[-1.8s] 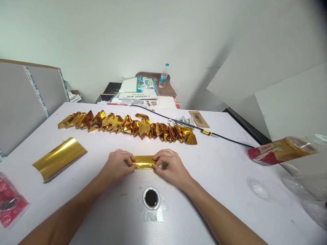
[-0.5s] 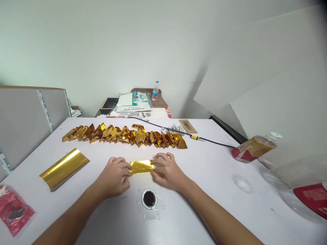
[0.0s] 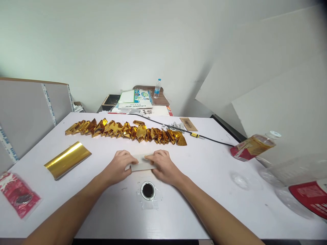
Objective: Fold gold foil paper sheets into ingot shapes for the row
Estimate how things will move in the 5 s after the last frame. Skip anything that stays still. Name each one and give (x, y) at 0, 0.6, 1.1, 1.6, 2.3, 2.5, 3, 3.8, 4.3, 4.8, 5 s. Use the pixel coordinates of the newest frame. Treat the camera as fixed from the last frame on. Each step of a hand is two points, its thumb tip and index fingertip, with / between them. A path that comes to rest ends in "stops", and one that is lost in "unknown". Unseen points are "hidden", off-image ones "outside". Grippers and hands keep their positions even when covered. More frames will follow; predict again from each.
left hand: (129, 167)/(138, 161) (134, 168)/(137, 169) (136, 166)/(139, 165) (132, 169)/(138, 170) (140, 171)/(141, 168) (141, 168)/(141, 167) (139, 164)/(140, 166) (140, 168)/(139, 171) (139, 165)/(137, 169) (140, 167)/(143, 170) (140, 168)/(142, 171)
right hand: (152, 168)/(144, 160) (149, 164)/(146, 155) (154, 163)/(145, 163) (153, 160)/(150, 160) (144, 170)/(146, 168) (147, 165)/(148, 168) (145, 168)/(146, 166) (146, 169)/(149, 169) (145, 165)/(150, 169) stops

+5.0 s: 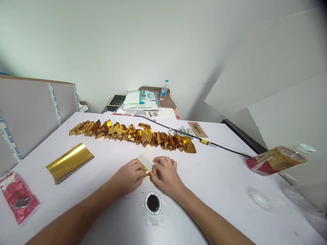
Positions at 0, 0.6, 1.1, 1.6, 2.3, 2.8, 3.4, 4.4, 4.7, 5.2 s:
small gold foil paper sheet: (147, 168) (145, 168) (146, 169) (149, 171) (145, 172) (147, 171) (143, 180) stops
left hand: (144, 176)/(146, 180) (143, 178)/(144, 181) (144, 180)/(142, 181) (146, 185)/(146, 179) (137, 169)/(138, 171) (142, 169)/(148, 166) (149, 173)/(143, 173) (149, 172)/(148, 171) stops
right hand: (151, 173)/(155, 176) (148, 182)/(145, 177) (151, 181)/(147, 179) (160, 172)/(158, 174) (149, 176)/(147, 171) (153, 168)/(151, 162) (151, 170)/(151, 169) (151, 175)/(146, 167) (151, 169)/(150, 175) (149, 172)/(148, 176)

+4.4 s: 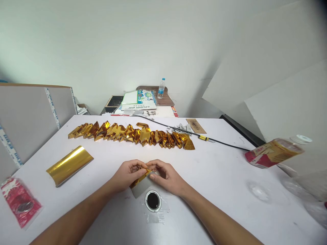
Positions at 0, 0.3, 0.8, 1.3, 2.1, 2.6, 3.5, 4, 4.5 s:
small gold foil paper sheet: (143, 180) (142, 179) (142, 179) (143, 179) (144, 172) (146, 176) (146, 172) stops
left hand: (148, 171)/(147, 170) (148, 170)/(148, 168) (150, 172)/(147, 170) (148, 171)/(147, 170) (144, 166)/(144, 166) (146, 169)/(146, 170) (144, 167)/(143, 164) (144, 163)/(143, 162) (143, 164)/(142, 165)
right hand: (149, 173)/(145, 165) (149, 167)/(149, 174) (147, 170)/(147, 174) (148, 170)/(148, 174) (153, 167)/(155, 171) (152, 168)/(154, 172) (150, 165)/(147, 165) (154, 160)/(152, 161) (151, 164)/(149, 163)

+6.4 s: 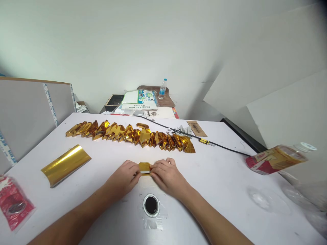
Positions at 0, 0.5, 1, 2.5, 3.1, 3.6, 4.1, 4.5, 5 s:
left hand: (139, 173)/(140, 177) (138, 171)/(139, 175) (137, 180)/(144, 178) (133, 173)/(134, 176) (134, 172)/(134, 174) (136, 170)/(136, 171) (140, 180)/(145, 182) (138, 179)/(147, 183) (136, 181)/(146, 185)
right hand: (151, 172)/(151, 173) (151, 171)/(151, 172) (153, 176)/(145, 174) (154, 177)/(156, 178) (160, 174)/(165, 179) (147, 176)/(146, 171) (148, 178)/(146, 178) (146, 178)/(146, 178) (145, 176)/(146, 177)

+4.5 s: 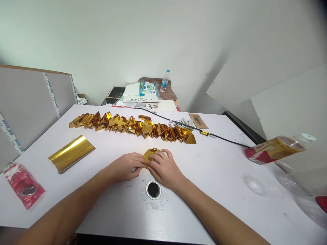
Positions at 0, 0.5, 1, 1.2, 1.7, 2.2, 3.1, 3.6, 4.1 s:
small gold foil paper sheet: (150, 157) (149, 157) (149, 157) (149, 156) (149, 156) (149, 158) (143, 162) (144, 157) (145, 156)
left hand: (140, 167)/(150, 170) (138, 169)/(148, 172) (140, 169)/(149, 173) (140, 169)/(146, 174) (141, 168)/(146, 173) (142, 170)/(146, 171) (132, 160)/(137, 163) (138, 165)/(142, 164) (142, 169)/(148, 164)
right hand: (148, 166)/(148, 166) (148, 164)/(148, 165) (149, 164)/(149, 165) (149, 164)/(149, 165) (150, 164)/(150, 166) (156, 159)/(153, 155) (146, 174)/(147, 167) (148, 168)/(148, 168) (150, 166)/(149, 167)

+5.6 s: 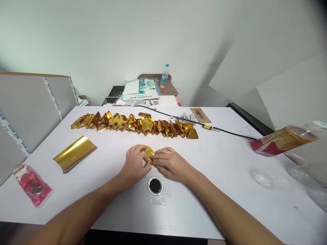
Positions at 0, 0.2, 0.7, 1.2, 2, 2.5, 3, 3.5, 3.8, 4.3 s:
left hand: (146, 162)/(148, 162) (145, 165)/(149, 162) (142, 166)/(148, 164) (138, 161)/(144, 158) (139, 164)/(140, 163) (138, 160)/(142, 163) (136, 158)/(141, 154) (138, 155)/(139, 155) (138, 157)/(140, 159) (135, 171)/(142, 160)
right hand: (156, 165)/(150, 165) (155, 165)/(150, 165) (155, 166)/(149, 165) (154, 166)/(155, 163) (156, 160)/(155, 162) (154, 163)/(151, 158) (155, 158)/(153, 157) (155, 154)/(155, 157) (152, 157)/(149, 157) (162, 171)/(153, 162)

